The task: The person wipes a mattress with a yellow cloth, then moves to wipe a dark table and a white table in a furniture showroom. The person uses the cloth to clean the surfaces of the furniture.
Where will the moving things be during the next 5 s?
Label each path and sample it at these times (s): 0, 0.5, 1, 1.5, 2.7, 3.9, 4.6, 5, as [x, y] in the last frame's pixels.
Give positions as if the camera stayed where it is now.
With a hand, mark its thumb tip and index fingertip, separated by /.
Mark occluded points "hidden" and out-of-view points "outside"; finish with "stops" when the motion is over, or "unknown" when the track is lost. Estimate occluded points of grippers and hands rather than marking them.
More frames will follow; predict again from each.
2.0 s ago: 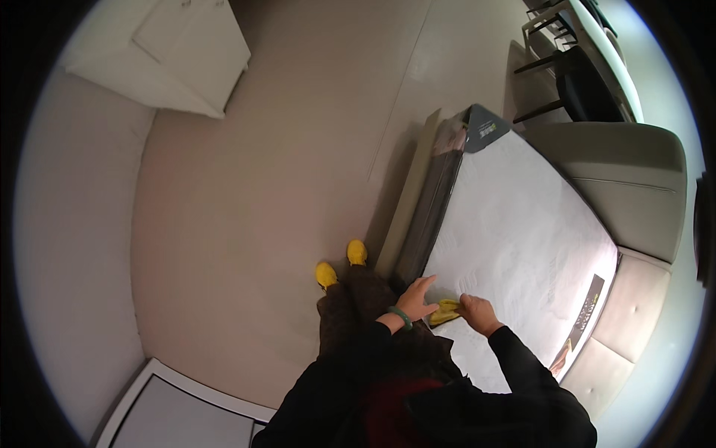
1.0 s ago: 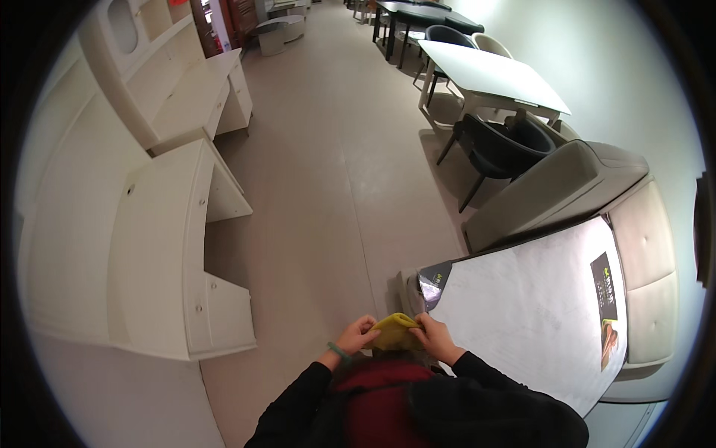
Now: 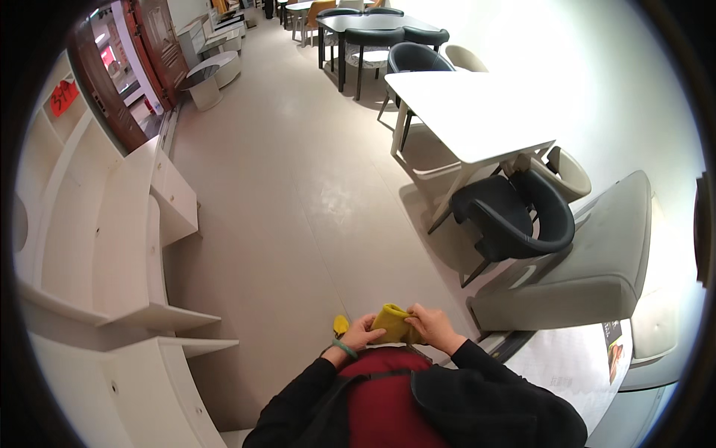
yellow cleaning cloth: [395, 324] [378, 225] [339, 134] [334, 96] [328, 59] [346, 41] [355, 41] [385, 44]
left hand: [384, 328]/[385, 318] [359, 238]/[361, 236] [321, 148]/[326, 149] [322, 105]/[330, 109] [319, 60]/[320, 61] [340, 45]/[347, 41] [348, 43]/[356, 40] [354, 38]/[360, 35]
right hand: [406, 321]/[411, 314] [392, 210]/[396, 207] [345, 116]/[348, 114] [340, 81]/[342, 81] [339, 54]/[341, 53] [346, 42]/[349, 39] [353, 42]/[359, 40] [383, 45]/[390, 43]

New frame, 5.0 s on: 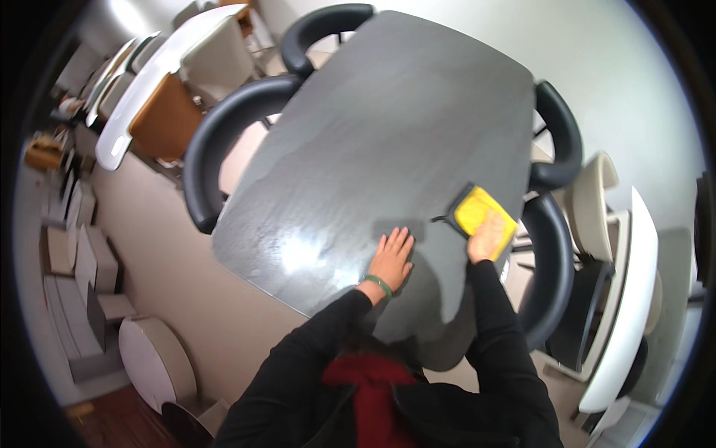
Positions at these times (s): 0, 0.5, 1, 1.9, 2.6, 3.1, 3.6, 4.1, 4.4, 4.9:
yellow cleaning cloth: [482, 218] [445, 188] [298, 248] [348, 88] [325, 181] [497, 209] [343, 124] [292, 243] [376, 279] [281, 239]
left hand: [409, 265]/[412, 237] [327, 266]/[321, 242] [271, 239]/[270, 218] [280, 255]/[279, 235] [289, 236]/[289, 215] [293, 257]/[295, 237] [287, 264]/[288, 244] [270, 253]/[276, 234] [268, 270]/[278, 253] [247, 249]/[255, 232]
right hand: [480, 226]/[492, 210] [424, 186]/[448, 176] [282, 274]/[277, 245] [327, 89]/[340, 75] [315, 200]/[315, 174] [487, 192]/[507, 199] [317, 132]/[331, 113] [268, 264]/[277, 243] [354, 277]/[378, 264] [256, 252]/[270, 232]

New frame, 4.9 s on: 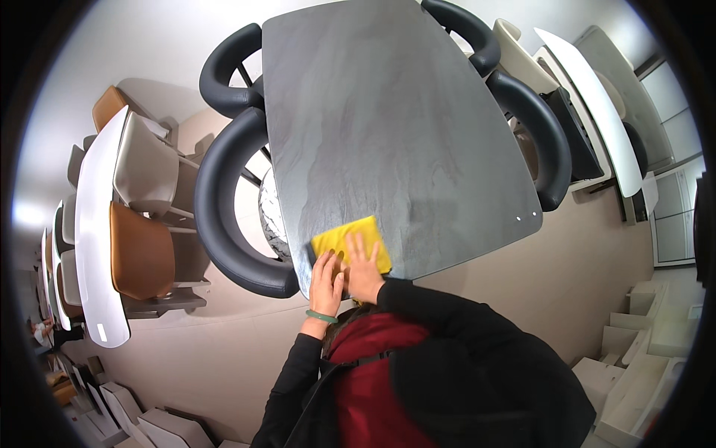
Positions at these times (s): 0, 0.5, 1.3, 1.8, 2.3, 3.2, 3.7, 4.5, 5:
yellow cleaning cloth: [350, 248] [417, 204] [491, 209] [345, 236] [349, 268] [494, 212] [494, 217] [285, 308] [216, 336]
left hand: [340, 275]/[335, 256] [371, 264]/[366, 246] [409, 252]/[405, 234] [339, 281]/[330, 265] [326, 292]/[318, 288] [374, 275]/[369, 269] [377, 279]/[374, 273] [267, 320]/[275, 304] [213, 348]/[213, 331]
right hand: [339, 278]/[336, 252] [403, 222]/[406, 194] [474, 214]/[491, 198] [339, 260]/[328, 233] [348, 296]/[333, 272] [491, 221]/[499, 206] [507, 224]/[516, 208] [307, 315]/[290, 296] [223, 334]/[212, 324]

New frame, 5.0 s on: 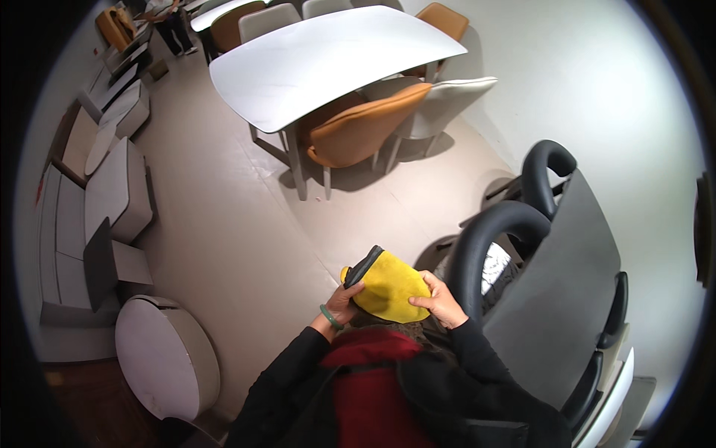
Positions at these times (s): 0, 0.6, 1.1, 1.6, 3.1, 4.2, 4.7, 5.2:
yellow cleaning cloth: [387, 286] [310, 190] [283, 134] [288, 129] [371, 69] [310, 100] [336, 81] [332, 91]
left hand: [365, 283]/[372, 270] [287, 194]/[288, 187] [265, 133]/[262, 130] [272, 139]/[283, 124] [295, 88]/[304, 76] [257, 87]/[268, 81] stops
right hand: [409, 301]/[407, 281] [332, 189]/[328, 182] [302, 131]/[306, 125] [277, 143]/[278, 131] [359, 67]/[371, 63] [294, 102]/[309, 96] [324, 82]/[336, 76] [320, 93]/[333, 86]

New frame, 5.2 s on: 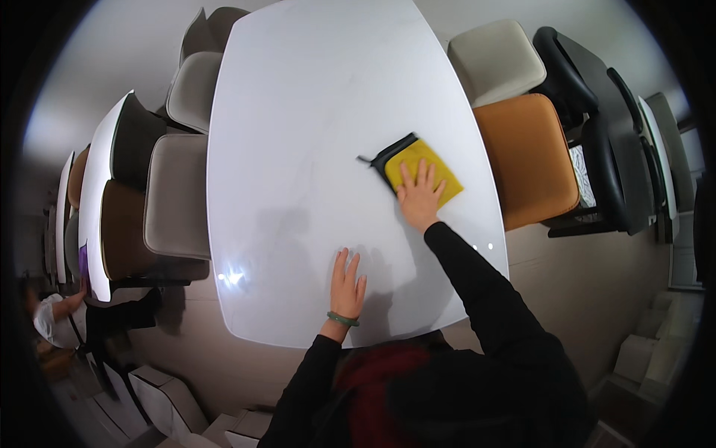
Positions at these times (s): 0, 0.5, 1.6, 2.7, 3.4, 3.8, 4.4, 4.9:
yellow cleaning cloth: [417, 172] [491, 277] [346, 80] [300, 261] [259, 195] [272, 304] [371, 235] [394, 287]
left hand: [361, 276]/[357, 255] [368, 284]/[368, 263] [347, 276]/[333, 247] [298, 290]/[295, 279] [296, 310]/[290, 299] [256, 322]/[248, 312] [299, 301]/[295, 285] [336, 306]/[337, 291]
right hand: [403, 189]/[408, 165] [474, 284]/[491, 269] [328, 85]/[336, 70] [311, 288]/[289, 279] [257, 219]/[245, 201] [288, 335]/[266, 327] [350, 257]/[348, 232] [380, 308]/[378, 285]

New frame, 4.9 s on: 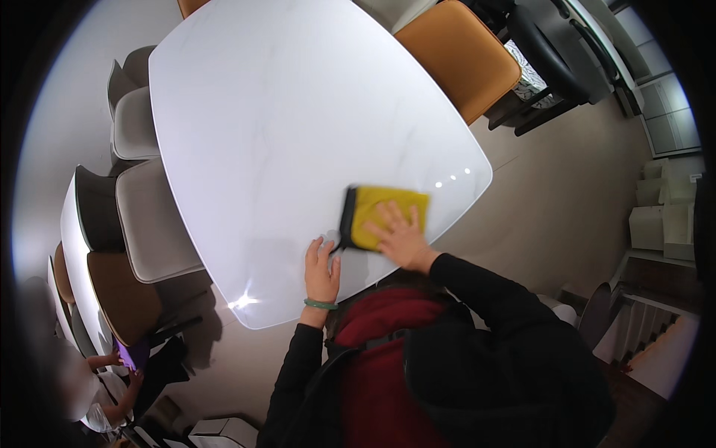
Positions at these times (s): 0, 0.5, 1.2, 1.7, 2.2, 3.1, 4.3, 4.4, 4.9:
yellow cleaning cloth: [385, 220] [436, 163] [359, 193] [366, 196] [357, 174] [343, 143] [354, 116] [388, 70] [543, 59]
left hand: [336, 258]/[331, 242] [378, 242]/[373, 222] [370, 206]/[354, 183] [383, 209]/[364, 186] [373, 186]/[354, 163] [370, 141]/[345, 124] [345, 107]/[334, 102] [380, 66]/[366, 61] [541, 51]/[530, 43]
right hand: [381, 246]/[368, 223] [420, 185]/[418, 161] [365, 217]/[350, 200] [384, 215]/[370, 194] [377, 193]/[366, 171] [493, 211]/[493, 194] [548, 162]/[545, 152] [550, 152]/[546, 143] [560, 89]/[545, 78]

